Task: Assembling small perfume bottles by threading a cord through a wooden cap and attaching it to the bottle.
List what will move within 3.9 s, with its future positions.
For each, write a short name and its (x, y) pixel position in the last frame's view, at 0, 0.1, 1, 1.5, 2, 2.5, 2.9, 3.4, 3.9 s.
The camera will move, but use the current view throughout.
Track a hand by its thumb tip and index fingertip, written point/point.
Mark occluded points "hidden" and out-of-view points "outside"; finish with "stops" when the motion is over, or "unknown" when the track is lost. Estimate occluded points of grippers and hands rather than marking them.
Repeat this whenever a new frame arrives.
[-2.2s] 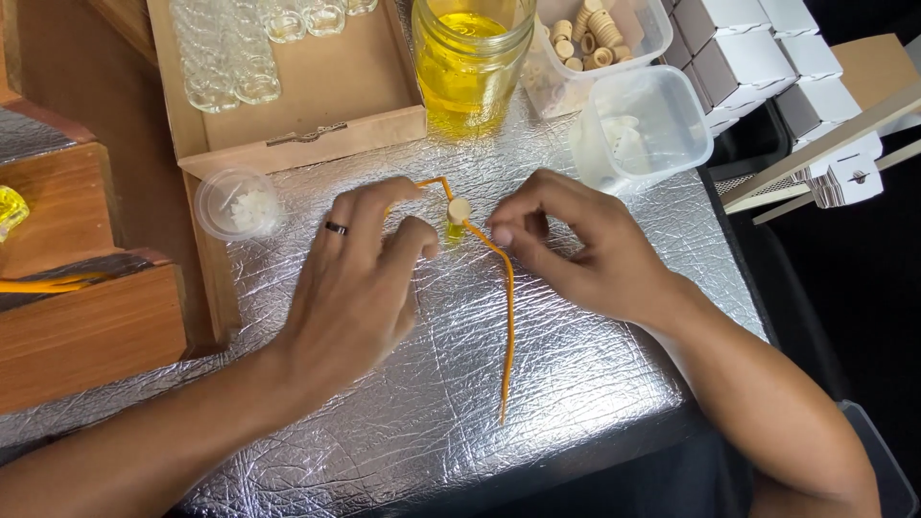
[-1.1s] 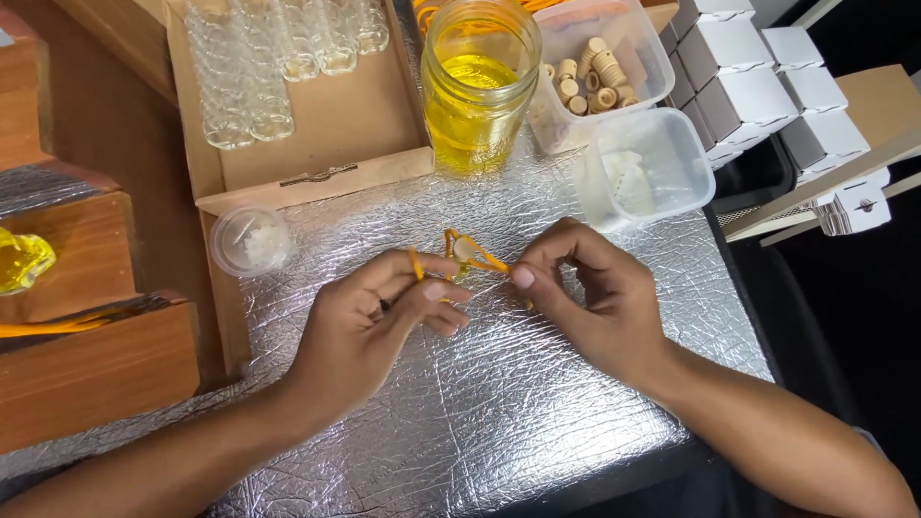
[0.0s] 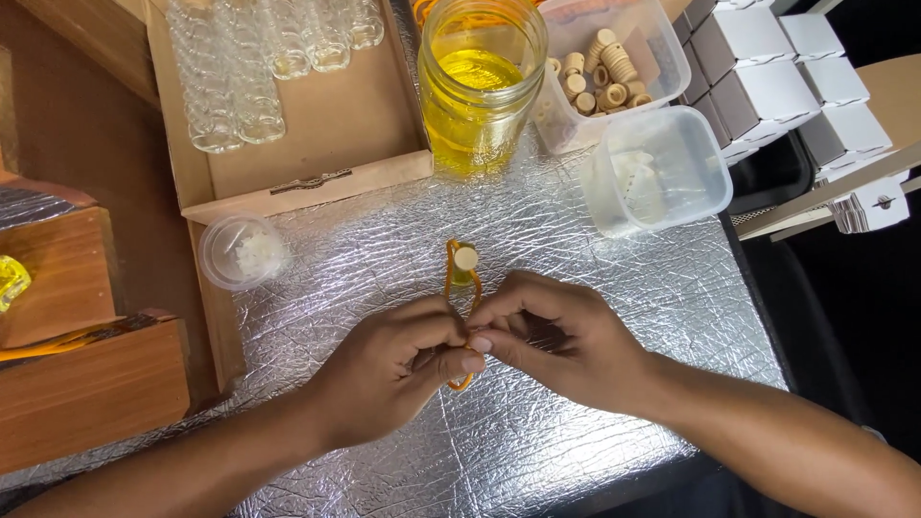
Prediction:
orange cord: (473, 305) (474, 306) (469, 324) (460, 326) (461, 327) (468, 323) (468, 323) (461, 322) (473, 322)
left hand: (478, 363)/(471, 369) (480, 361)/(468, 371) (465, 345)/(479, 353) (461, 340)/(467, 354) (469, 347)/(470, 358) (466, 345)/(471, 355) (466, 346)/(472, 353) (471, 346)/(478, 330) (460, 344)/(469, 338)
right hand: (477, 344)/(471, 331) (483, 344)/(483, 334) (490, 325)/(468, 301) (485, 333)/(462, 311) (478, 333)/(473, 324) (497, 319)/(479, 297) (492, 329)/(472, 313) (486, 330)/(485, 319) (542, 295)/(525, 286)

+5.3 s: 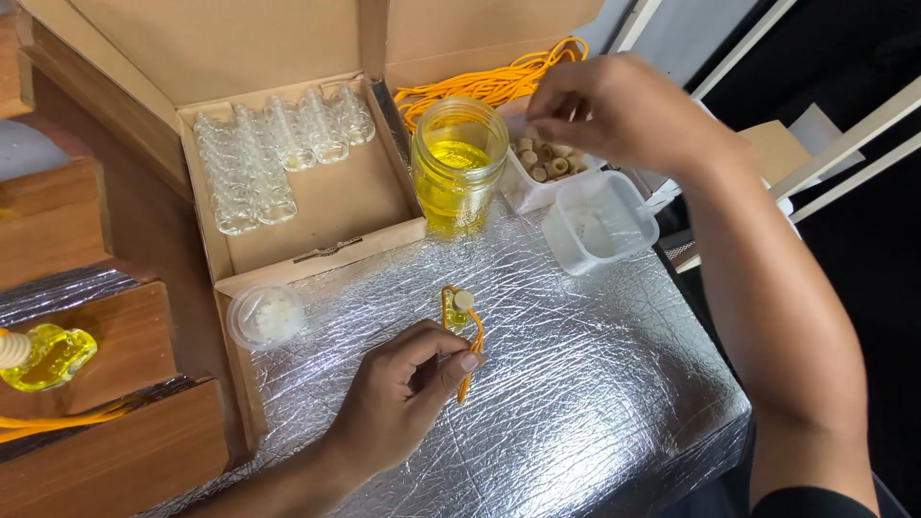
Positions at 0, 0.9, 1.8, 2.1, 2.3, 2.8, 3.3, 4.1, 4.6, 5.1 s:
small wooden bead: hidden (488, 313) (490, 292) (491, 295) (488, 300) (478, 328) (471, 343) (476, 347) (469, 351) (475, 359)
left hand: (469, 363)/(473, 370) (464, 354)/(471, 365) (466, 357)/(470, 367) (467, 358)/(469, 367) (466, 356)/(465, 369) (465, 359)/(463, 374) (464, 358)/(467, 373) (469, 364)/(468, 370) (468, 363)/(471, 348) (476, 374)/(473, 366)
right hand: (537, 132)/(539, 126) (499, 321)/(487, 305) (508, 294)/(481, 282) (503, 301)/(485, 288) (501, 303)/(482, 291) (491, 339)/(476, 317) (484, 350)/(467, 331) (490, 341)/(476, 332) (481, 360)/(474, 342) (509, 330)/(510, 319)

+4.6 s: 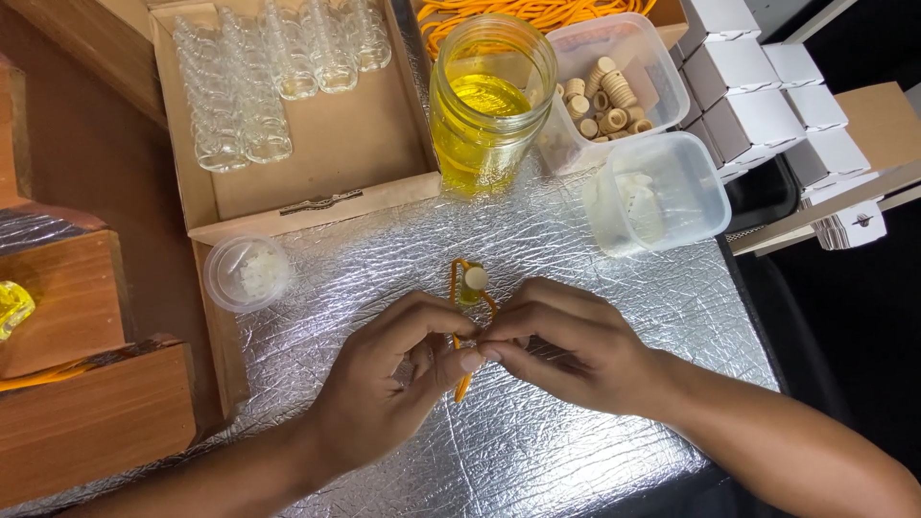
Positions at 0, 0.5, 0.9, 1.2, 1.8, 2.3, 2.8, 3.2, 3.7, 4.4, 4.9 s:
orange cord: (463, 345) (496, 342) (542, 321) (563, 326) (461, 385) (454, 384) (444, 385) (432, 383) (435, 357) (467, 317) (477, 308)
small wooden bead: (475, 347) (482, 353) (479, 340) (468, 315) (465, 310) (468, 315) (457, 317) (451, 319) (450, 310) (443, 306) (457, 298)
left hand: (472, 362)/(477, 341) (481, 372)/(479, 361) (476, 359)/(477, 345) (468, 340)/(473, 319) (456, 330)/(461, 311) (454, 333)/(447, 320) (454, 335)/(439, 319) (446, 334)/(437, 318) (444, 320)/(446, 315) (437, 316)/(438, 340) (449, 316)/(463, 321)
right hand: (488, 359)/(482, 338) (526, 328)/(528, 315) (644, 292)/(645, 280) (707, 340)/(700, 321) outside/(480, 489) (492, 338)/(485, 361) (499, 326)/(487, 349) (493, 321)/(484, 249) (480, 308)/(499, 269) (472, 326)/(486, 292) (476, 319)/(490, 280)

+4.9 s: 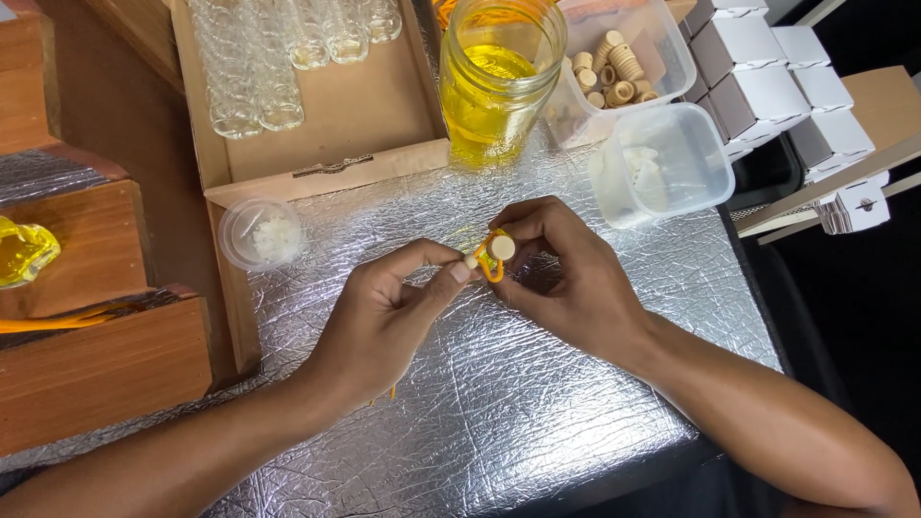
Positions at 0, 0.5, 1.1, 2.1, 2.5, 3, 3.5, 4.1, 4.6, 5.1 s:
small yellow perfume bottle with wooden cap: (497, 253) (481, 279) (485, 274) (489, 267) stops
orange cord: (489, 272) (410, 292) (420, 296) (435, 271) (431, 265) (414, 251) (418, 246) (420, 268) (420, 273) (413, 288)
left hand: (463, 278)/(475, 286) (452, 273)/(460, 287) (462, 290)/(458, 282) (464, 286)/(465, 248) (452, 270)/(461, 253) (422, 260)/(426, 258) (424, 283)/(424, 213) (442, 276)/(442, 266) (456, 277)/(450, 259) (460, 282)/(464, 262)
right hand: (488, 283)/(502, 245) (476, 317)/(477, 260) (484, 301)/(491, 264) (490, 290)/(505, 257) (489, 286)/(503, 255) (490, 282)/(504, 250) (493, 282)/(508, 248) (493, 283)/(506, 253) (493, 286)/(504, 253) (493, 292)/(494, 250)

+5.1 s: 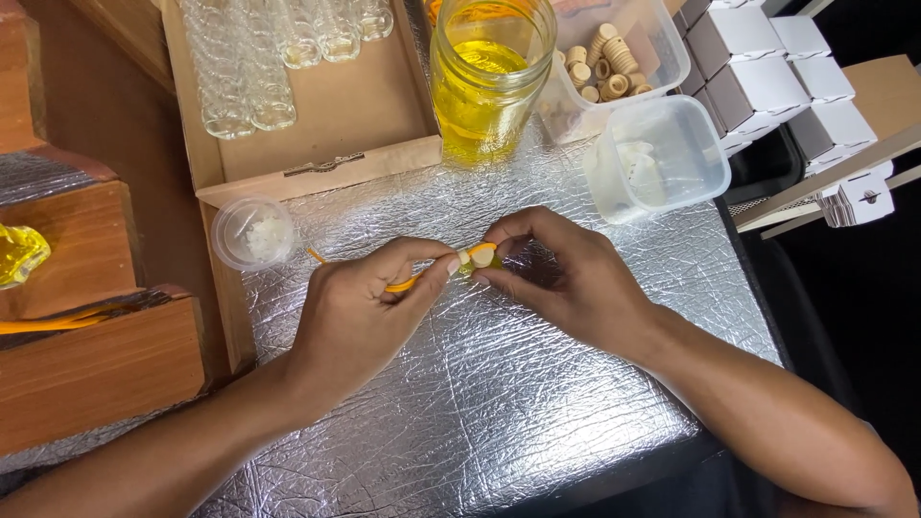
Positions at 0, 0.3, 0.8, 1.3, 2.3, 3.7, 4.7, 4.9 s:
small yellow perfume bottle with wooden cap: (479, 260) (478, 263) (470, 273) (468, 273) (484, 253) (482, 248) (487, 241) (492, 234)
orange cord: (403, 285) (424, 267) (410, 287) (415, 284) (451, 256) (433, 274) (414, 272) (412, 268)
small wooden bead: (463, 258) (461, 261) (453, 270) (447, 273) (474, 244) (471, 241) (473, 236) (479, 229)
left hand: (451, 278)/(454, 258) (447, 275)/(450, 251) (443, 285)/(442, 275) (441, 291)/(431, 283) (437, 272)/(436, 264) (410, 278)/(401, 278) (382, 315)/(361, 339) (373, 317)/(333, 340)
right hand: (484, 288)/(485, 246) (488, 287)/(485, 243) (482, 298)/(480, 252) (480, 296)/(478, 251) (497, 270)/(504, 227) (493, 272)/(503, 223) (495, 259)/(497, 219) (498, 252)/(505, 213)

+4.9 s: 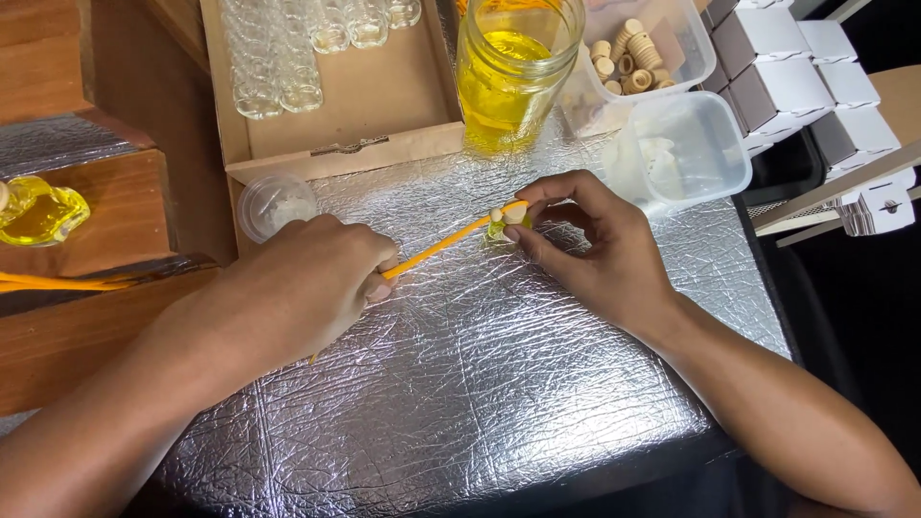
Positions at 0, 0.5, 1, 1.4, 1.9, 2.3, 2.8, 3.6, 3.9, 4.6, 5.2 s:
small yellow perfume bottle with wooden cap: (509, 222) (484, 245) (487, 250) (486, 255) (483, 252) (483, 255) (487, 253) (477, 263) (479, 263) (484, 258) (484, 220)
orange cord: (429, 252) (436, 256) (436, 264) (431, 253) (430, 249) (432, 251) (434, 254) (428, 262) (430, 266) (432, 263) (434, 205)
small wooden bead: (497, 216) (470, 240) (470, 248) (470, 252) (468, 244) (468, 248) (475, 246) (458, 263) (463, 262) (471, 252) (471, 211)
left hand: (389, 298)/(350, 318) (432, 299)/(396, 302) (468, 264)/(464, 237) (461, 265)/(456, 257) (460, 267)/(452, 243) (462, 272)/(452, 251) (467, 272)/(460, 251) (452, 275)/(446, 268) (459, 278)/(446, 265) (465, 274)/(456, 252) (463, 273)/(455, 227)
right hand: (514, 239)/(524, 201) (489, 270)/(492, 227) (489, 278)/(491, 237) (495, 278)/(491, 237) (491, 276)/(490, 235) (492, 276)/(493, 237) (495, 273)/(496, 233) (487, 284)/(486, 246) (491, 280)/(487, 244) (492, 278)/(489, 240) (497, 244)/(496, 213)

